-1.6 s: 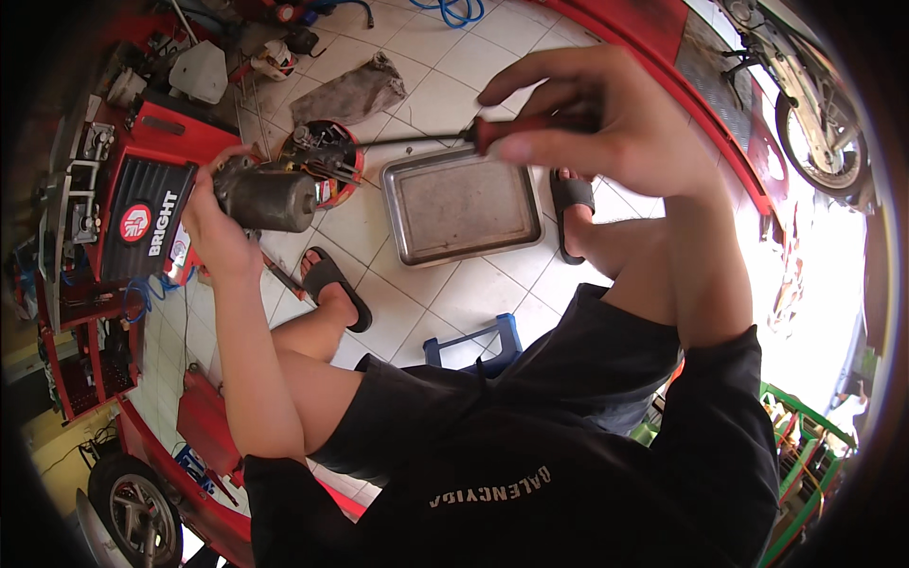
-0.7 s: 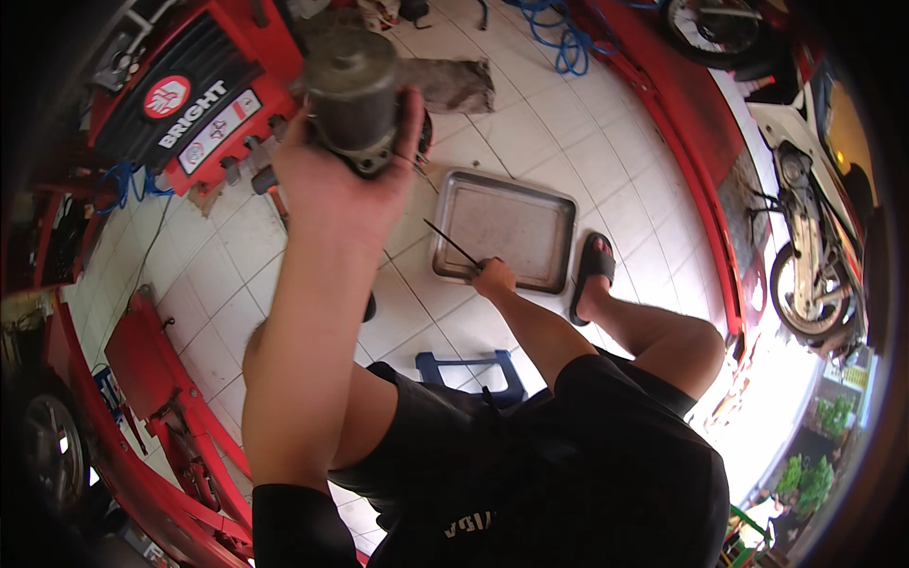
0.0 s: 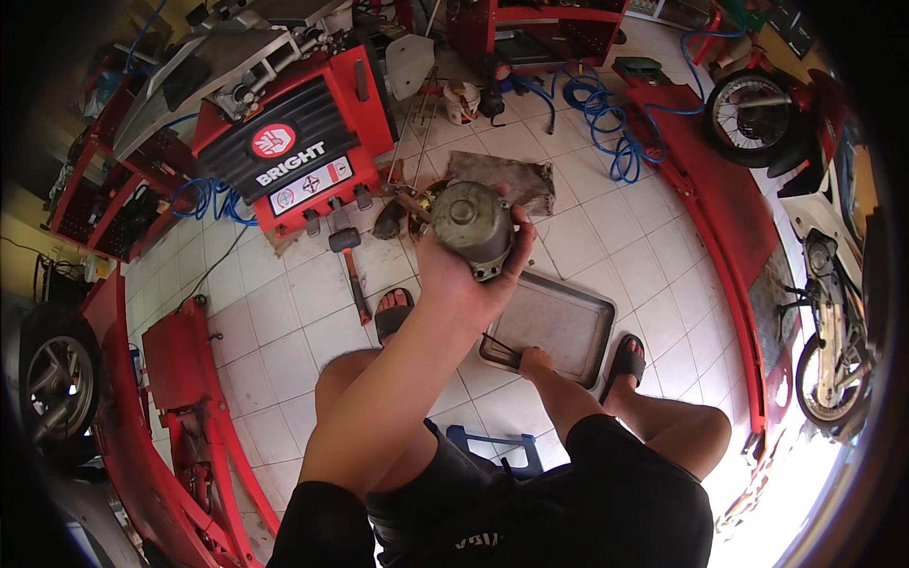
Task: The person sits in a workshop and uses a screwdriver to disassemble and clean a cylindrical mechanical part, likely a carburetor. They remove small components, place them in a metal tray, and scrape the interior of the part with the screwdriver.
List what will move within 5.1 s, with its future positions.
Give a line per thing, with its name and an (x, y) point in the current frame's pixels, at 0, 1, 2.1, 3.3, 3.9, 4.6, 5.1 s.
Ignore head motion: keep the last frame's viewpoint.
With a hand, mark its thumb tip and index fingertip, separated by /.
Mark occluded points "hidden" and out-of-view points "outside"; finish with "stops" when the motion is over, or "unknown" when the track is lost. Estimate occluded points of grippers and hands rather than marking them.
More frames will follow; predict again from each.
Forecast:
cylindrical metal starter motor: (472, 227) (574, 255) (585, 281) (587, 284) stops
long red-handled screwdriver: (514, 354) (672, 289) (656, 294) (653, 290) (657, 299) (654, 301) (648, 292)
left hand: (455, 203)/(496, 191) (542, 233)/(571, 229) (542, 241)/(580, 236) (556, 251)/(590, 248) stops
right hand: (523, 363)/(526, 357) (604, 330)/(604, 316) (585, 328)/(592, 323) (583, 331)/(600, 316) (589, 331)/(604, 321) stops

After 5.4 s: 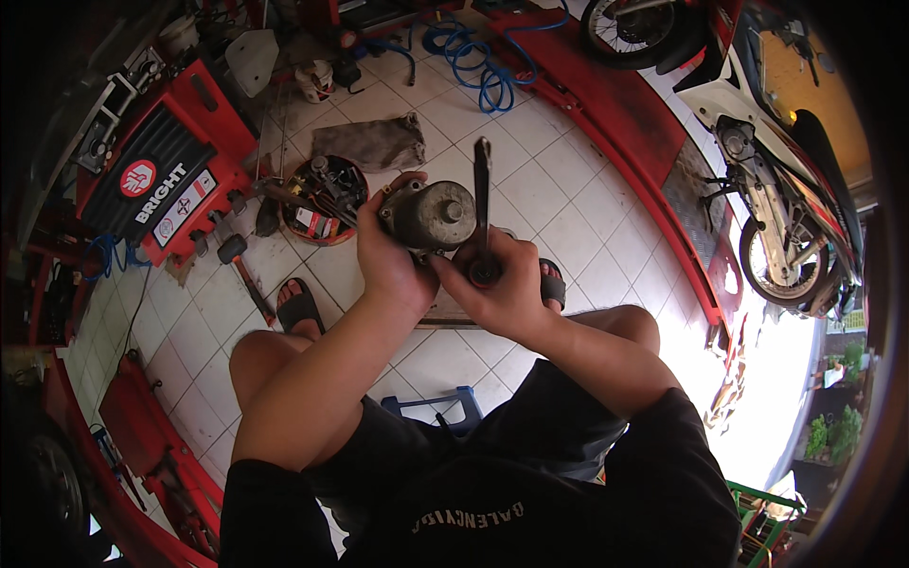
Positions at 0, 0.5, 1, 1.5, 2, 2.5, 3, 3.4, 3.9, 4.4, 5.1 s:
cylindrical metal starter motor: (429, 217) (429, 217) (428, 219) (400, 193) (354, 176) (350, 177) (367, 184) (372, 185) (389, 193) (407, 204) (426, 223)
long red-handled screwdriver: (481, 220) (485, 205) (475, 210) (507, 189) (586, 150) (569, 209) (557, 220) (571, 187) (611, 209) (604, 225) (580, 197)
left hand: (376, 194)/(411, 177) (377, 195)/(414, 174) (375, 195)/(408, 176) (354, 182)/(384, 161) (321, 170)/(348, 152) (317, 174)/(345, 151) (332, 178)/(355, 159) (337, 179)/(359, 163) (342, 182)/(369, 163) (356, 191)/(385, 174) (371, 206)/(401, 194)
right hand: (434, 267)/(460, 259) (438, 264)/(454, 250) (436, 266)/(459, 257) (479, 222)/(492, 189) (582, 156)/(599, 120) (563, 186)/(524, 156) (518, 216)/(512, 207) (550, 195)/(534, 190) (592, 213)/(567, 204) (577, 232)/(555, 221) (530, 216)/(524, 177)

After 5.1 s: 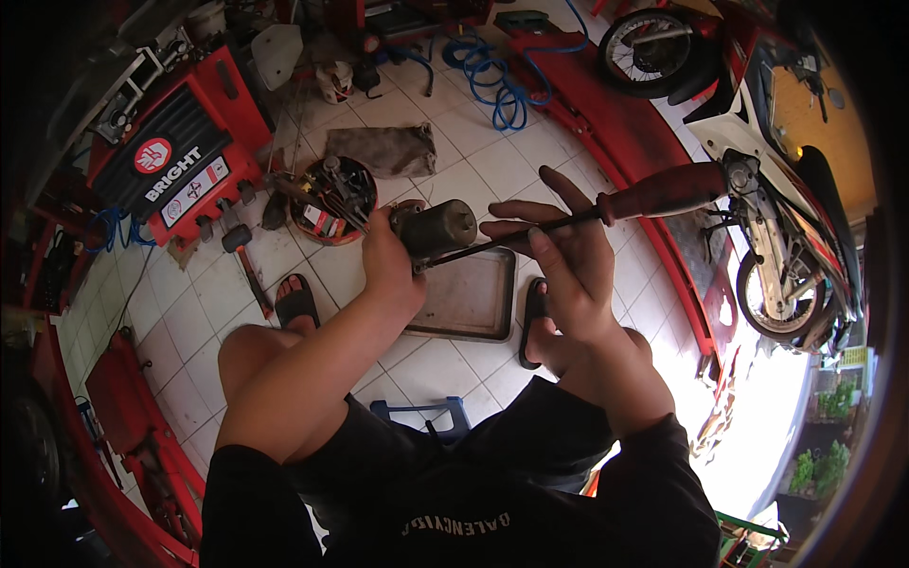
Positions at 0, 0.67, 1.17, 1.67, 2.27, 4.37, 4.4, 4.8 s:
cylindrical metal starter motor: (435, 230) (445, 229) (445, 227) (440, 235) (442, 243) (443, 250) (444, 250) (450, 260)
long red-handled screwdriver: (585, 216) (594, 216) (587, 216) (593, 245) (583, 207) (595, 282) (596, 284) (581, 261)
left hand: (382, 208)/(413, 200) (397, 212)/(424, 202) (401, 209)/(429, 201) (399, 218)/(429, 212) (402, 225)/(426, 222) (406, 225)/(433, 221) (406, 225)/(433, 221) (410, 236)/(441, 230)
right hand: (537, 230)/(534, 193) (521, 232)/(520, 216) (520, 239)/(509, 203) (530, 271)/(510, 205) (531, 243)/(521, 188) (523, 286)/(499, 239) (518, 289)/(495, 252) (498, 291)/(504, 266)

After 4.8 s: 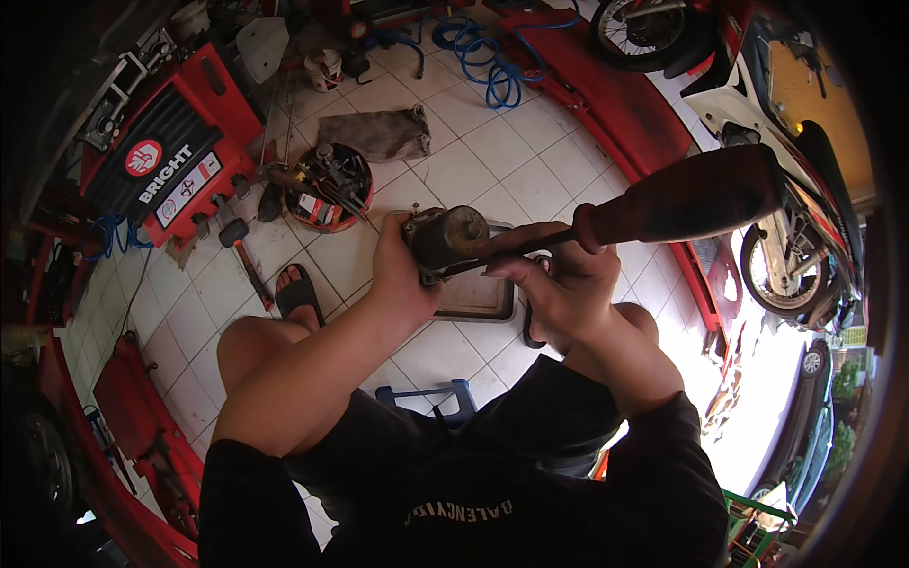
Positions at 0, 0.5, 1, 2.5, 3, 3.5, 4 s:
cylindrical metal starter motor: (446, 239) (427, 219) (400, 198) (423, 234) (352, 235) (336, 239) (339, 243)
long red-handled screwdriver: (579, 231) (593, 300) (591, 296) (571, 267) (488, 288) (462, 306) (462, 308)
left hand: (403, 216)/(435, 208) (383, 196)/(410, 189) (348, 173)/(377, 163) (375, 201)/(407, 196) (303, 197)/(337, 187) (288, 200)/(325, 188) (292, 200)/(322, 192)
right hand: (494, 266)/(500, 239) (618, 354)/(698, 277) (729, 248)/(705, 250) (676, 250)/(678, 245) (539, 315)/(541, 292) (504, 342)/(496, 319) (497, 332)/(504, 311)

